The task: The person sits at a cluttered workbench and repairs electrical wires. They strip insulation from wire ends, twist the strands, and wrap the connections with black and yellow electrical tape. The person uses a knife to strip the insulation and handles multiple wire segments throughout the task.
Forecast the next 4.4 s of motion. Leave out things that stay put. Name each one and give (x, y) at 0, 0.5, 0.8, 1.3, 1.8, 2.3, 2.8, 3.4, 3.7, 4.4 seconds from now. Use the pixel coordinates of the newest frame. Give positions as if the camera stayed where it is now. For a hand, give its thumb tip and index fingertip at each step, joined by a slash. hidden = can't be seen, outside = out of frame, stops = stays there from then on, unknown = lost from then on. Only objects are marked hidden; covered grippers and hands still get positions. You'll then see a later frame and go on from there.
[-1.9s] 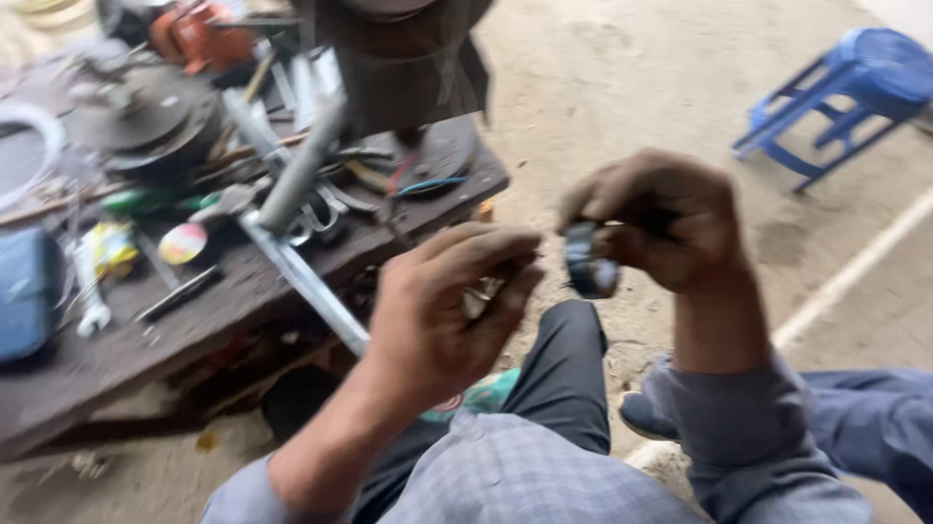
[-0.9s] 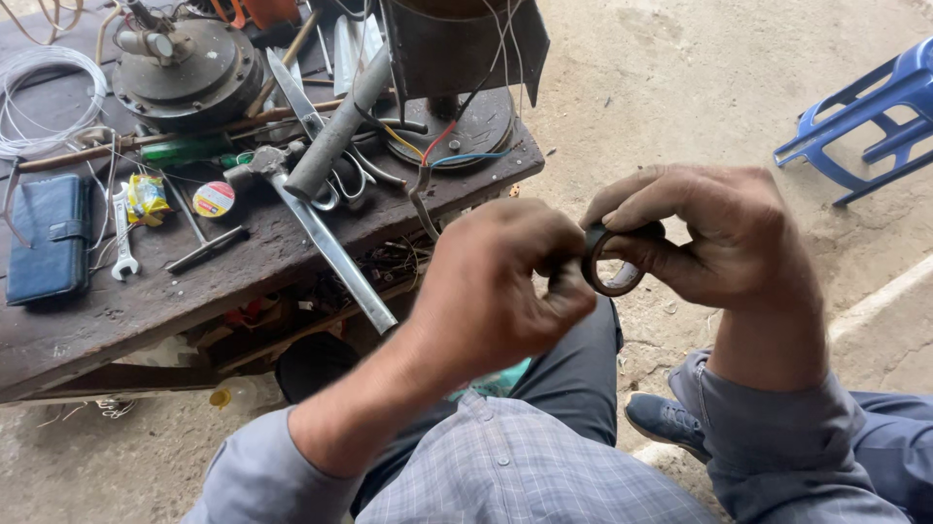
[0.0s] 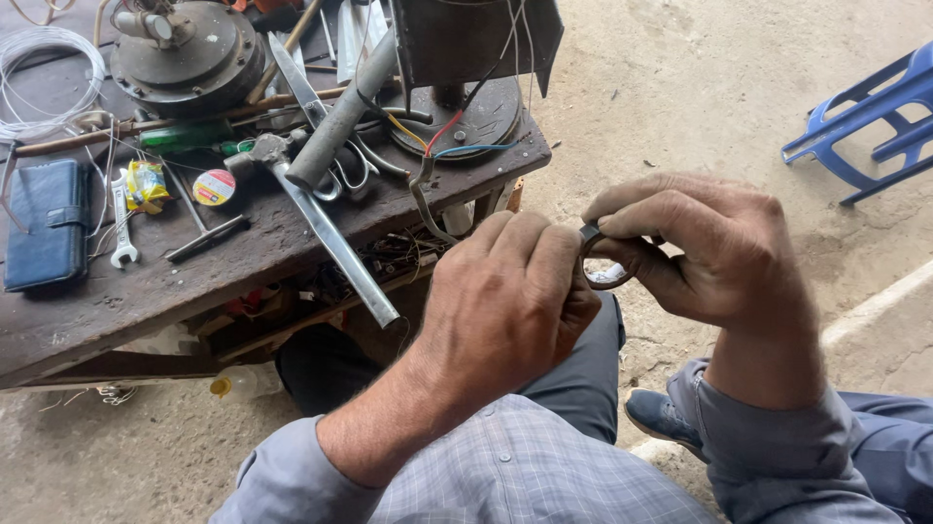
black electrical tape roll: (602, 256) (599, 240) (577, 229) (583, 252) (581, 229) (576, 248) (579, 248) (577, 289) (573, 176) (538, 134)
grey cable with red, yellow and blue wires: (426, 167) (426, 167) (426, 167) (426, 167) (426, 167) (426, 167) (426, 167) (426, 167) (426, 167) (376, 152)
left hand: (573, 275)/(560, 255) (552, 254)/(557, 232) (551, 247)/(544, 223) (543, 249)/(550, 251) (549, 241)/(550, 217) (546, 261)/(543, 242) (534, 240)/(539, 233) (536, 271)/(539, 273) (486, 168)/(461, 105) (440, 168)/(427, 116)
right hand: (592, 244)/(615, 225) (595, 224)/(618, 203) (572, 223)/(594, 209) (574, 229)/(593, 212) (571, 214)/(593, 196) (574, 242)/(582, 223) (572, 232)/(587, 214) (568, 275)/(558, 253) (572, 177)/(561, 143) (552, 121)/(521, 94)

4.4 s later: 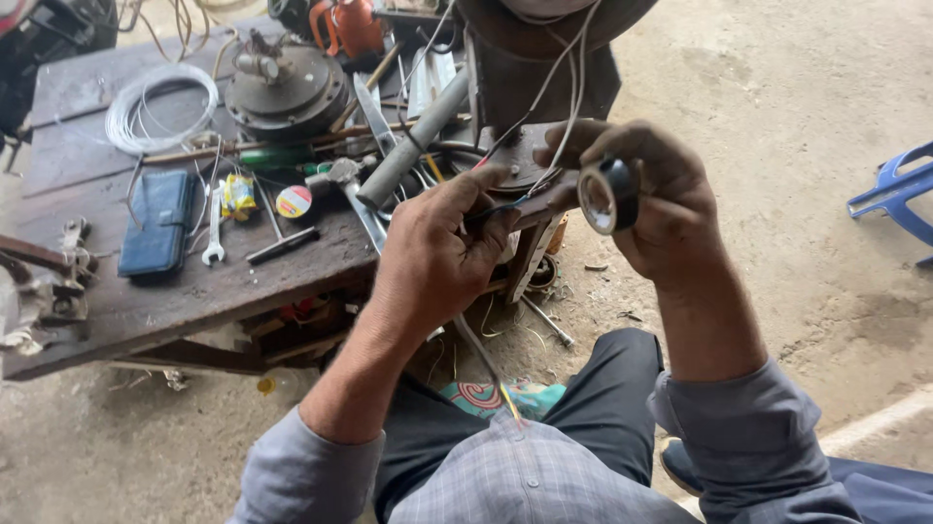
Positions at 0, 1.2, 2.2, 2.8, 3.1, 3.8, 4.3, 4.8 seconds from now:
black electrical tape roll: (608, 195) (553, 245) (542, 230) (494, 243) (457, 164) (509, 208) (459, 147) (480, 181)
grey cable with red, yellow and blue wires: (455, 198) (466, 199) (444, 181) (390, 189) (387, 185) (368, 148) (369, 163) (350, 144)
left hand: (512, 217)/(505, 171) (536, 223)/(519, 215) (515, 228)/(505, 219) (461, 223)/(460, 196) (456, 231)/(452, 210) (445, 189)/(439, 173) (438, 213)/(440, 189) (451, 172)/(439, 170)
right hand: (622, 185)/(594, 159) (553, 227)/(549, 208) (550, 212)/(516, 187) (529, 226)/(486, 216) (482, 198)/(473, 177) (502, 173)/(475, 182) (448, 145)/(441, 134) (480, 160)/(468, 140)

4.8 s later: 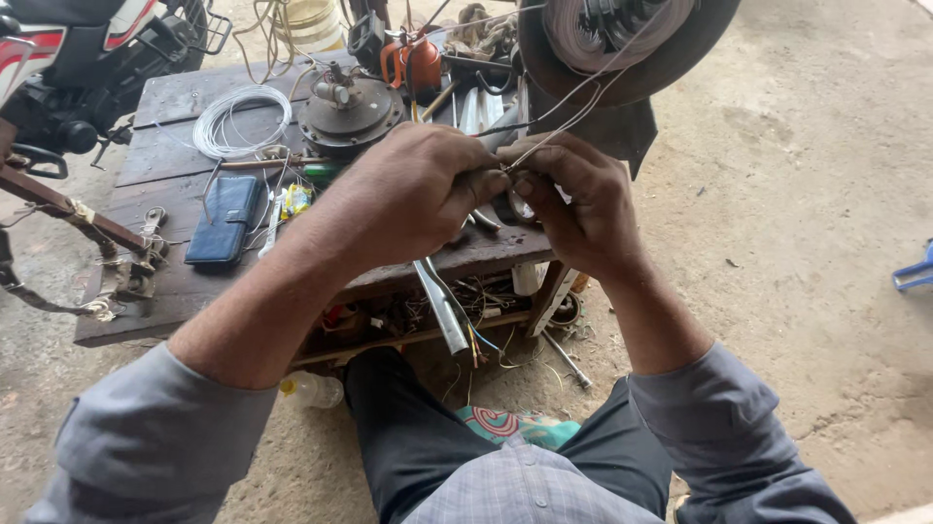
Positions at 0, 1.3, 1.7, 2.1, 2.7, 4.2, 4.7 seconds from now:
black electrical tape roll: (520, 198) (526, 201) (554, 183) (540, 189) (520, 198) (544, 172) (564, 199)
grey cable with red, yellow and blue wires: (417, 153) (429, 136) (391, 118) (389, 152) (440, 191) (426, 172) (424, 158)
left hand: (497, 186)/(487, 185) (513, 192)/(502, 182) (506, 175)/(486, 182) (508, 218)/(493, 206) (484, 191)/(484, 175) (531, 220)/(519, 213) (541, 217)/(531, 212)
right hand: (522, 180)/(514, 162) (548, 195)/(514, 157) (590, 177)/(544, 169) (522, 147)/(525, 125) (527, 174)/(506, 176) (569, 174)/(558, 168) (613, 154)/(620, 123)

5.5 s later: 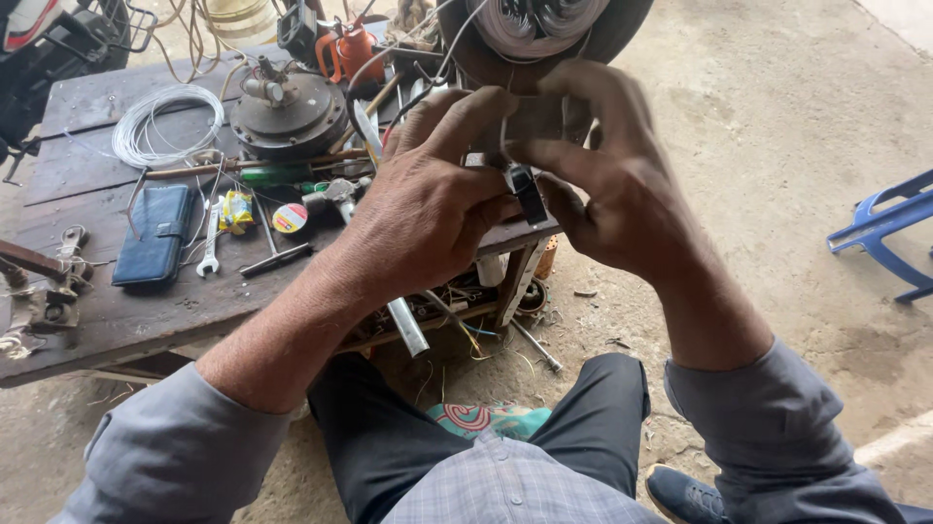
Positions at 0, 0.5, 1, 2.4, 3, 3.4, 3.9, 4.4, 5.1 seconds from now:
black electrical tape roll: (526, 194) (582, 203) (545, 192) (494, 179) (557, 223) (545, 208) (503, 204) (496, 202) (513, 210)
grey cable with red, yellow and blue wires: (383, 167) (380, 162) (421, 181) (395, 215) (392, 197) (378, 197) (366, 192) (331, 173) (383, 225)
left hand: (511, 214)/(509, 198) (521, 213)/(505, 205) (535, 225)/(531, 210) (515, 232)/(500, 234) (510, 237)/(501, 238) (486, 233)/(486, 241) (488, 220)/(485, 223) (464, 191)/(458, 186) (497, 197)/(505, 176)
right hand: (541, 182)/(531, 151) (566, 248)/(582, 213) (579, 149)/(590, 136) (528, 200)/(560, 168) (572, 161)/(519, 196) (572, 227)/(548, 174) (508, 188)/(507, 165) (515, 176)/(507, 162) (521, 166)/(511, 160)

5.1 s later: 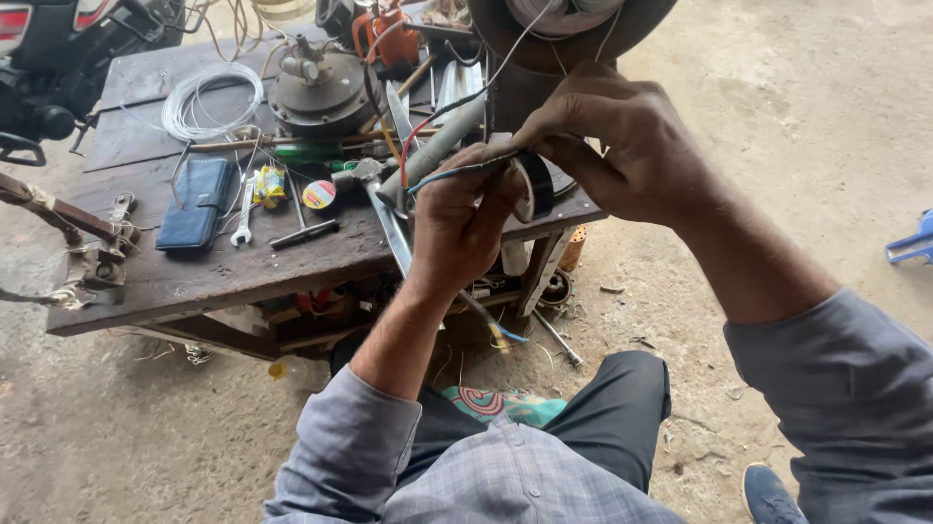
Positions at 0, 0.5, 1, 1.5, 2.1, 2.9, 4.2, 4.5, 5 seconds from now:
black electrical tape roll: (531, 188) (511, 136) (516, 186) (500, 168) (523, 216) (522, 214) (502, 168) (512, 224) (491, 172)
grey cable with red, yellow and blue wires: (402, 196) (422, 187) (390, 186) (419, 191) (394, 223) (404, 225) (427, 246) (422, 241) (416, 220)
left hand: (515, 174)/(524, 154) (492, 153)/(518, 193) (500, 183)/(515, 135) (488, 169)/(509, 182) (509, 197)/(514, 190) (503, 210)/(500, 155) (498, 220)/(457, 130) (505, 212)/(509, 185) (484, 209)/(486, 191)
right hand: (540, 143)/(529, 136) (529, 164)/(538, 141) (537, 167)/(540, 152) (525, 192)/(530, 158) (528, 180)/(516, 167) (524, 188)/(513, 176) (520, 202)/(535, 184) (529, 213)/(522, 185) (517, 201)/(538, 190)

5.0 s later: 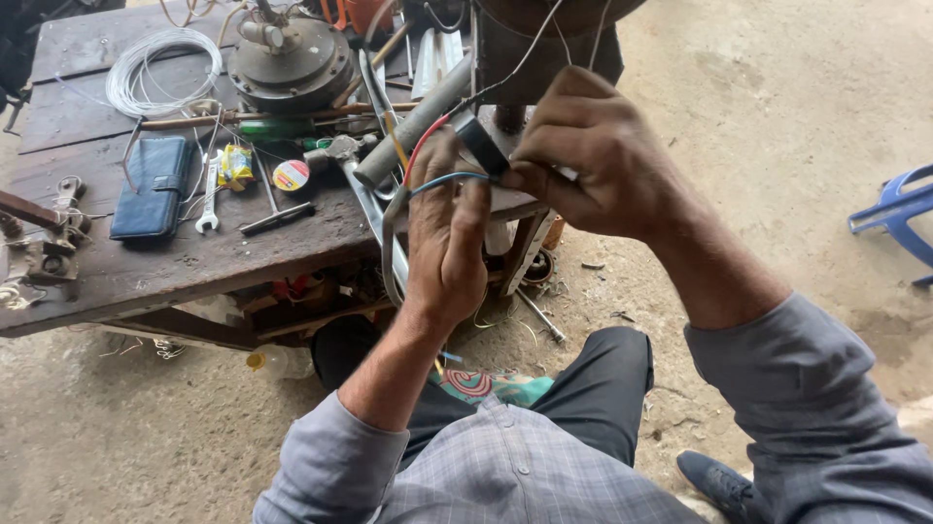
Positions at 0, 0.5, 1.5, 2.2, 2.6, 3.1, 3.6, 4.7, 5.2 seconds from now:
black electrical tape roll: (480, 146) (511, 229) (501, 177) (486, 181) (511, 208) (504, 179) (498, 154) (489, 157) (489, 157)
grey cable with red, yellow and blue wires: (399, 199) (407, 228) (399, 214) (407, 177) (438, 168) (407, 137) (439, 178) (424, 181) (424, 181)
left hand: (473, 186)/(474, 167) (494, 212)/(504, 201) (506, 232)/(467, 172) (460, 167)/(464, 216) (494, 198)/(492, 146) (471, 159)/(489, 154) (518, 198)/(511, 167) (213, 148)/(210, 138) (260, 150)/(209, 116)
right hand: (507, 176)/(529, 165) (512, 197)/(503, 179) (517, 185)/(506, 160) (511, 183)/(501, 138) (524, 191)/(504, 172) (509, 316)/(491, 321) (470, 130)/(471, 116) (470, 384)/(460, 368) (419, 294)/(412, 280)

